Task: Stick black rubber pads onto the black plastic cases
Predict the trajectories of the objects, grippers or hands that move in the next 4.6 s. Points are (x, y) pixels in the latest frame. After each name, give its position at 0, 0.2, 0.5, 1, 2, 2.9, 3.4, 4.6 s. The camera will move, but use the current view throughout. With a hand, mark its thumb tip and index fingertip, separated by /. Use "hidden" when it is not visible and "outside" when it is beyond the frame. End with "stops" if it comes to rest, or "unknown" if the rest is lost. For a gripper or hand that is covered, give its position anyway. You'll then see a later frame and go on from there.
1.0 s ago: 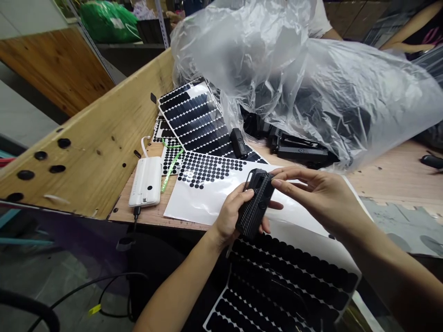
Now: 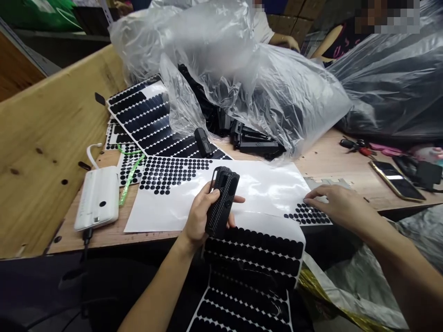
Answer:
black carbon-pattern plastic case stack: (221, 201) (220, 201) (218, 200) (216, 198) (213, 196) (210, 196) (195, 197) (208, 203)
small round black rubber pad: hidden (304, 199) (240, 197) (223, 195) hidden hidden hidden hidden
oval black rubber pad: hidden hidden hidden hidden hidden hidden (220, 202) (208, 185)
left hand: (220, 187)/(229, 188) (218, 187)/(227, 187) (216, 185)/(222, 186) (213, 184)/(221, 186) (209, 183)/(218, 183) (211, 186)/(213, 178) (188, 183)/(205, 183) (202, 197)/(208, 184)
right hand: (304, 198)/(305, 203) (303, 197)/(309, 202) (243, 199)/(247, 204) (221, 197)/(227, 206) (205, 146)/(212, 147) (224, 174)/(211, 158) (221, 199)/(218, 194) (221, 196)/(219, 196)

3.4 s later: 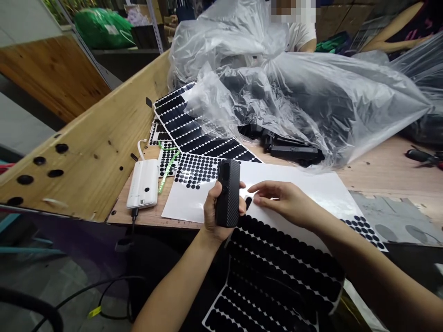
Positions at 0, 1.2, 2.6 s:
black carbon-pattern plastic case stack: (227, 193) (238, 201) (250, 201)
oval black rubber pad: (248, 202) (242, 183) hidden
left hand: (223, 179)/(237, 181) (238, 193)/(240, 183) (258, 194)/(248, 182)
right hand: (251, 199)/(247, 194) (251, 196)/(248, 196) (269, 180)/(271, 184)

